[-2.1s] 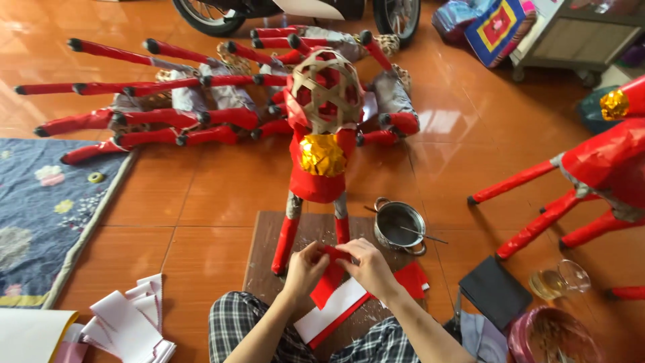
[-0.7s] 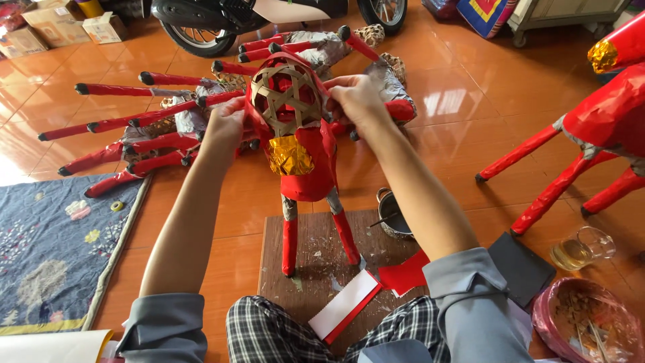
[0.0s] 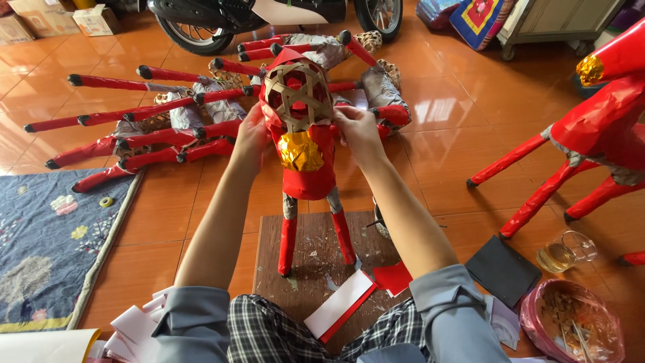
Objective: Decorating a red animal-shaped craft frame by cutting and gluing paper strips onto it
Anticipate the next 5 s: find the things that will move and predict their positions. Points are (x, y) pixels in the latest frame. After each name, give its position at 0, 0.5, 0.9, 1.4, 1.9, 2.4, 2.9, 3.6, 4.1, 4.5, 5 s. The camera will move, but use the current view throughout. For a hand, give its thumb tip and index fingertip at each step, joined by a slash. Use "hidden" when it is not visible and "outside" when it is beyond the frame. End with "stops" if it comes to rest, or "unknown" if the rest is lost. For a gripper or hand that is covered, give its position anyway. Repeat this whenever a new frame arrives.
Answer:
red paper strip with white back: (289, 55) (287, 59) (285, 58) (286, 60) (289, 58) (288, 58) (289, 58) (290, 60) (278, 64) (268, 67) (256, 71)
left hand: (275, 108)/(275, 96) (250, 119)/(250, 99) (286, 97)/(258, 55) (310, 101)/(290, 66) (308, 100)/(293, 67) (308, 98)/(292, 66) (309, 92)/(287, 58) (280, 120)/(270, 117) (274, 138)/(279, 104) (294, 176)/(273, 143) (313, 161)/(276, 134)
right hand: (335, 110)/(329, 108) (348, 134)/(335, 106) (319, 138)/(321, 124) (314, 130)/(316, 133) (317, 125)/(322, 124) (316, 121)/(327, 107) (310, 120)/(323, 101) (309, 115)/(323, 100) (318, 113)/(322, 95) (319, 167)/(325, 169) (327, 162)/(329, 157)

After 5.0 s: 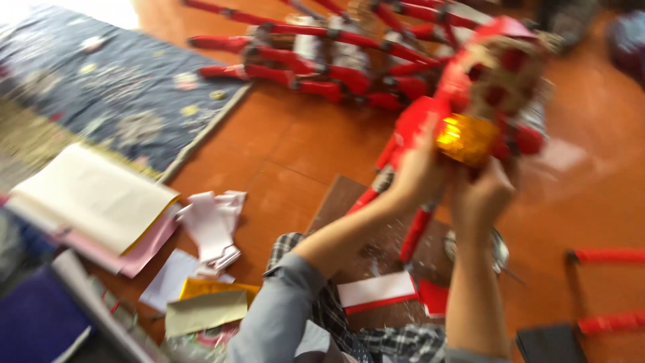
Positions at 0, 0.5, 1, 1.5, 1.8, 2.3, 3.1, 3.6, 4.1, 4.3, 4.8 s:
red paper strip with white back: (376, 289) (376, 289) (376, 289) (376, 289) (376, 289) (376, 289) (382, 295) (380, 287) (378, 283) (359, 261) (358, 262)
left hand: (454, 157)/(428, 111) (448, 161)/(435, 111) (453, 155)/(431, 111) (451, 159)/(432, 111) (449, 160)/(431, 111) (373, 263)/(374, 245) (350, 301)/(347, 289) (354, 291)/(354, 292) (352, 280)/(352, 281) (345, 274)/(346, 271) (354, 276)/(350, 275)
right hand: (467, 166)/(473, 162) (469, 162)/(465, 161) (471, 158)/(467, 162) (470, 161)/(465, 162) (469, 162)/(463, 162) (372, 287)/(381, 272) (396, 289)/(395, 291) (458, 245)/(462, 245) (445, 272)/(447, 271) (444, 268)/(436, 265) (459, 282)/(439, 274)

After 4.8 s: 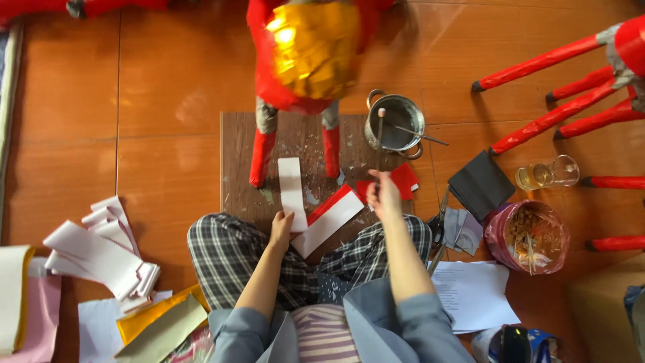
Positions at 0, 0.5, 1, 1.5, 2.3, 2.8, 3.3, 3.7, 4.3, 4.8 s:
red paper strip with white back: (291, 194) (288, 192) (286, 191) (285, 190) (287, 192) (289, 188) (314, 201) (354, 301) hidden hidden
thin glue brush: (380, 143) (306, 184) (312, 218) (319, 245) (302, 175) (309, 189) (358, 168) (399, 150) stops
left hand: (293, 210)/(290, 209) (299, 214)/(292, 210) (296, 221)/(298, 218) (289, 218)/(288, 217) (285, 233)/(290, 221) (292, 225)/(292, 219) (299, 175)/(300, 174) (326, 201)/(321, 178) outside outside
right hand: (388, 172)/(369, 173) (323, 205)/(317, 195) (331, 239)/(324, 229) (338, 267)/(329, 260) (315, 202)/(303, 190) (321, 205)/(320, 195) (383, 156)/(387, 146) (334, 188)/(330, 187) outside outside

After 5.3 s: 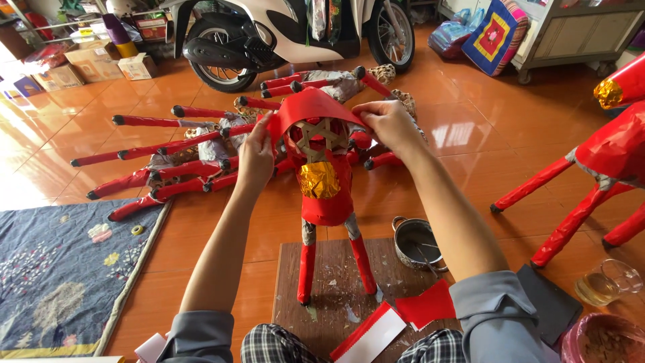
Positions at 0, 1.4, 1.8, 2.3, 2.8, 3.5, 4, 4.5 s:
red paper strip with white back: (373, 339) (373, 339) (373, 339) (378, 321) (377, 321) (340, 300) (340, 310) (339, 308)
thin glue brush: (429, 264) (429, 264) (429, 264) (425, 246) (404, 255) (404, 240) (341, 292) (354, 342)
left hand: (267, 134)/(272, 113) (288, 214)/(288, 204) (358, 360)/(342, 341) (353, 349)/(352, 344) (349, 340)/(352, 337) (341, 325)/(337, 326) (352, 339)/(344, 337) (348, 342)/(351, 345)
right hand: (361, 114)/(351, 108) (385, 200)/(378, 190) (366, 340)/(359, 335) (430, 262)/(431, 255) (402, 283)/(405, 281) (414, 274)/(406, 273) (364, 314)/(353, 305) outside

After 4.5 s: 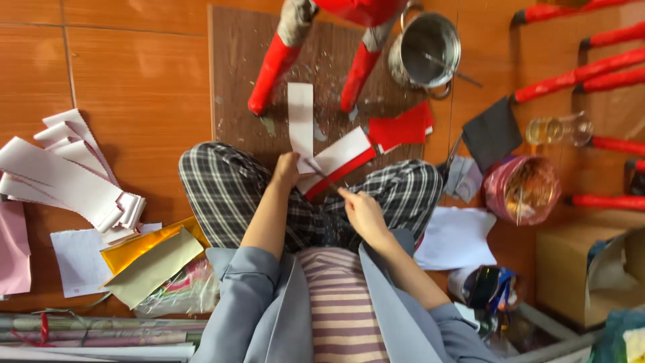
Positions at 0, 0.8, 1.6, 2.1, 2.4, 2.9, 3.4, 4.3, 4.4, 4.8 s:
red paper strip with white back: (301, 126) (299, 128) (303, 134) (310, 125) (323, 119) (375, 171) hidden hidden hidden hidden
thin glue brush: (324, 175) (333, 181) (322, 117) (369, 135) (433, 83) (517, 141) (517, 141) hidden hidden hidden
left hand: (303, 155)/(303, 155) (298, 153)/(292, 154) (298, 160)/(292, 154) (298, 161)/(303, 150) (310, 125)/(308, 123) (365, 135)/(361, 124) outside unknown
right hand: (345, 203)/(336, 193) (355, 211)/(345, 198) (328, 154)/(324, 133) (369, 160)/(368, 150) (430, 116)/(429, 106) (384, 130)/(383, 133) outside outside outside outside

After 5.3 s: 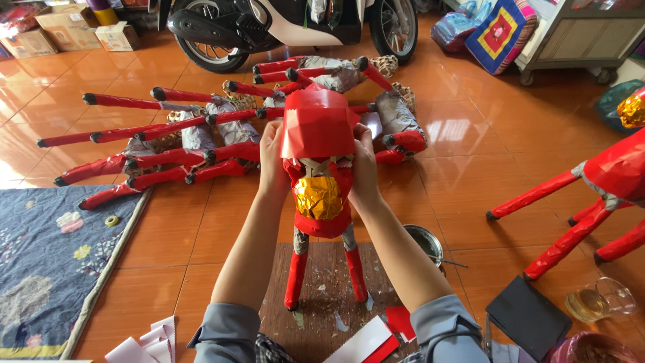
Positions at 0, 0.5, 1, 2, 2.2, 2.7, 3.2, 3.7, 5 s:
red paper strip with white back: (360, 342) (360, 342) (360, 342) (358, 323) (359, 324) (329, 313) stops
thin glue brush: hidden hidden hidden (415, 253) (416, 258) (391, 267) (383, 315) (339, 303) (334, 301)
left hand: (287, 122)/(294, 128) (283, 150)/(292, 143) (286, 149)/(312, 146) (329, 355)/(330, 348) (335, 355)/(331, 347) (320, 339)/(321, 336) (330, 341)/(328, 333) (332, 349)/(332, 344) (328, 345)/(331, 346)
right hand: (347, 134)/(350, 128) (346, 141)/(353, 123) (356, 153)/(349, 152) (403, 264)/(403, 262) (420, 267)/(422, 264) (396, 286)/(387, 286) (393, 337)/(382, 335) (352, 332)/(348, 317) (345, 327)/(338, 312)

